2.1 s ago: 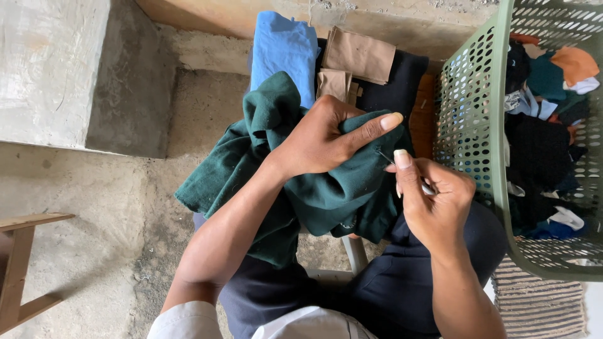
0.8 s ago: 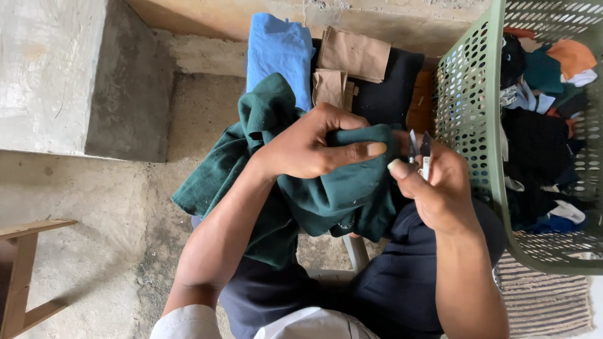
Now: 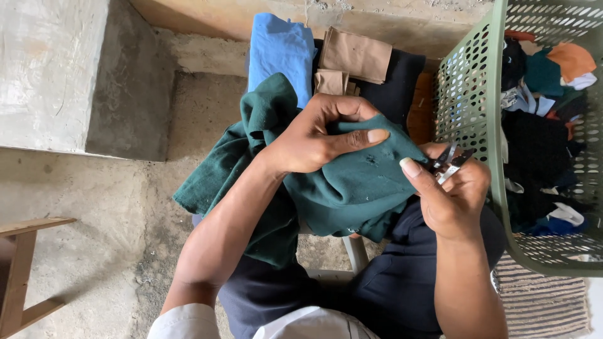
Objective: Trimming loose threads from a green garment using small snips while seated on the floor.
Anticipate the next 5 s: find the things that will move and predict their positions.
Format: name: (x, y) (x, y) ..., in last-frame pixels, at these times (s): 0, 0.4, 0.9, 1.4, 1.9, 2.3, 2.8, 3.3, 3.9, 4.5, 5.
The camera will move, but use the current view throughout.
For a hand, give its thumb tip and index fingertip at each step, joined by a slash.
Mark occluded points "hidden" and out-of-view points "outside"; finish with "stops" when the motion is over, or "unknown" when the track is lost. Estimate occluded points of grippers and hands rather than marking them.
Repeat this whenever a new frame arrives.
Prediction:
dark green garment: (301, 186) (302, 186) (302, 185) (302, 184) (306, 184) (304, 186) (304, 190) (304, 190) (307, 197) stops
small thread snips: (447, 166) (446, 169) (445, 168) (436, 163) (479, 153) (451, 174) (437, 191) (424, 178) (410, 172) stops
left hand: (381, 135)/(383, 139) (380, 135)/(384, 137) (378, 133)/(381, 138) (371, 119)/(368, 115) (358, 158)/(349, 135) (379, 146)/(350, 119) (383, 143)/(344, 113) (383, 149)/(340, 120) (391, 155)/(338, 126) stops
right hand: (408, 168)/(416, 161) (405, 167)/(418, 162) (406, 164)/(419, 161) (394, 164)/(407, 168) (442, 155)/(446, 151) (410, 163)/(422, 160) (401, 165)/(415, 159) (420, 170)/(431, 145) (408, 169)/(418, 154) stops

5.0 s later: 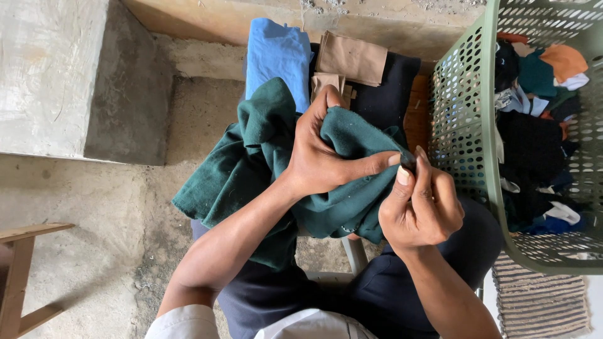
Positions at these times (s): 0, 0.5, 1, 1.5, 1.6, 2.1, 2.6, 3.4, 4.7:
dark green garment: (305, 200) (305, 200) (305, 198) (302, 194) (302, 194) (300, 190) (300, 195) (298, 190) (301, 202)
small thread snips: (410, 169) (410, 168) (422, 180) (433, 176) (430, 177) (440, 175) (442, 171) (453, 178) (415, 178)
left hand: (390, 156)/(340, 129) (391, 155)/(341, 128) (390, 155)/(340, 128) (389, 163)/(353, 119) (385, 159)/(356, 116) (367, 164)/(368, 123) (395, 160)/(374, 156) (367, 148)/(332, 143) (381, 176)/(331, 160)
right hand: (410, 166)/(418, 155) (410, 165)/(418, 153) (396, 160)/(409, 149) (407, 159)/(406, 168) (404, 165)/(404, 169) (400, 167)/(404, 161) (404, 161)/(413, 158) (423, 160)/(432, 159) (414, 178)/(418, 163)

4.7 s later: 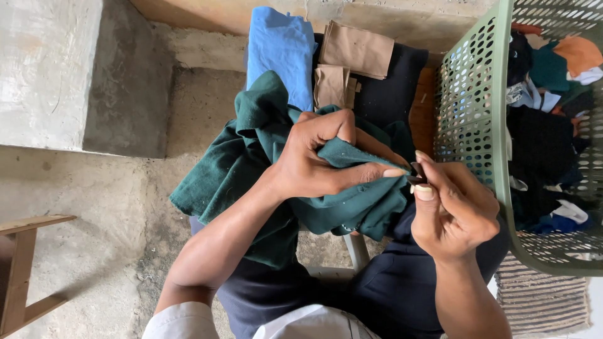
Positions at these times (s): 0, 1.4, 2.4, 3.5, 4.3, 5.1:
small thread snips: (419, 176) (408, 175) (404, 177) stops
left hand: (385, 175)/(333, 159) (381, 178)/(336, 162) (384, 183)/(340, 164) (390, 182)/(348, 174) stops
right hand: (419, 177)/(423, 161) (412, 176)/(411, 161) (406, 176)/(408, 167) (408, 179)/(404, 170) (408, 178)/(399, 166) (403, 178)/(399, 164)

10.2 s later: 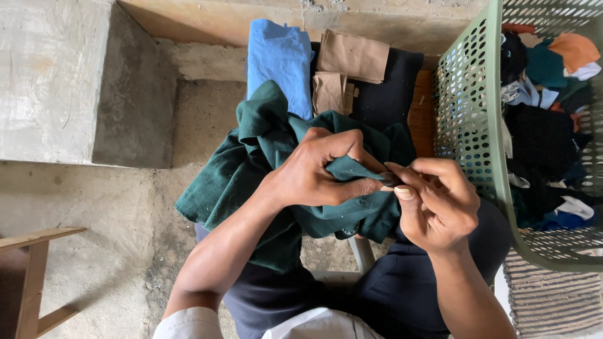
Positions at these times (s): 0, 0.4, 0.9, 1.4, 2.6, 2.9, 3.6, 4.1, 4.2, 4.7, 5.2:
dark green garment: (301, 209) (302, 210) (303, 210) (303, 210) (303, 211) (303, 208) (304, 201) (306, 196) (306, 196) (306, 198) (304, 202)
small thread snips: (393, 179) (393, 179) (391, 178) (391, 178) (391, 176) (411, 161) (440, 175) (500, 182) (500, 183) (466, 178) (409, 172)
left hand: (381, 185)/(346, 177) (381, 186)/(344, 178) (380, 187)/(346, 177) (377, 186)/(346, 178) (380, 188)/(346, 180) (382, 175)/(346, 161) (376, 169)/(344, 152) (360, 168)/(344, 158) (366, 163)/(337, 163) (374, 156)/(326, 156) (370, 172)/(333, 168)
right hand: (398, 181)/(394, 169) (399, 180)/(397, 170) (395, 180)/(393, 168) (397, 179)/(397, 171) (401, 177)/(395, 171) (419, 159)/(407, 156) (404, 166)/(410, 176) (469, 180)/(465, 179) (471, 180)/(467, 177) (438, 166)/(446, 171) (404, 178)/(407, 151)

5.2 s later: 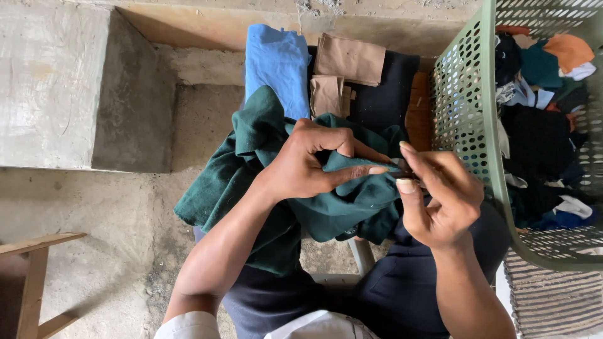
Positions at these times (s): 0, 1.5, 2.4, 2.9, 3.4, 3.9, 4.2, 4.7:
dark green garment: (301, 202) (302, 203) (303, 188) (303, 192) (299, 197) (299, 201) stops
small thread snips: (407, 171) (423, 177) (496, 175) (481, 178) (428, 194) (438, 179) (433, 164) (446, 190)
left hand: (368, 172)/(331, 167) (361, 176)/(334, 170) (344, 143)/(320, 133) (358, 153)/(315, 137) (360, 165)/(308, 132) (367, 173)/(319, 138) (365, 174)/(319, 139) (374, 185)/(339, 133)
right hand: (402, 177)/(404, 151) (401, 189)/(403, 156) (460, 169)/(476, 162) (451, 180)/(459, 170) (405, 203)/(399, 171) (458, 182)/(398, 151) (421, 202)/(408, 139) (400, 189)/(409, 179)

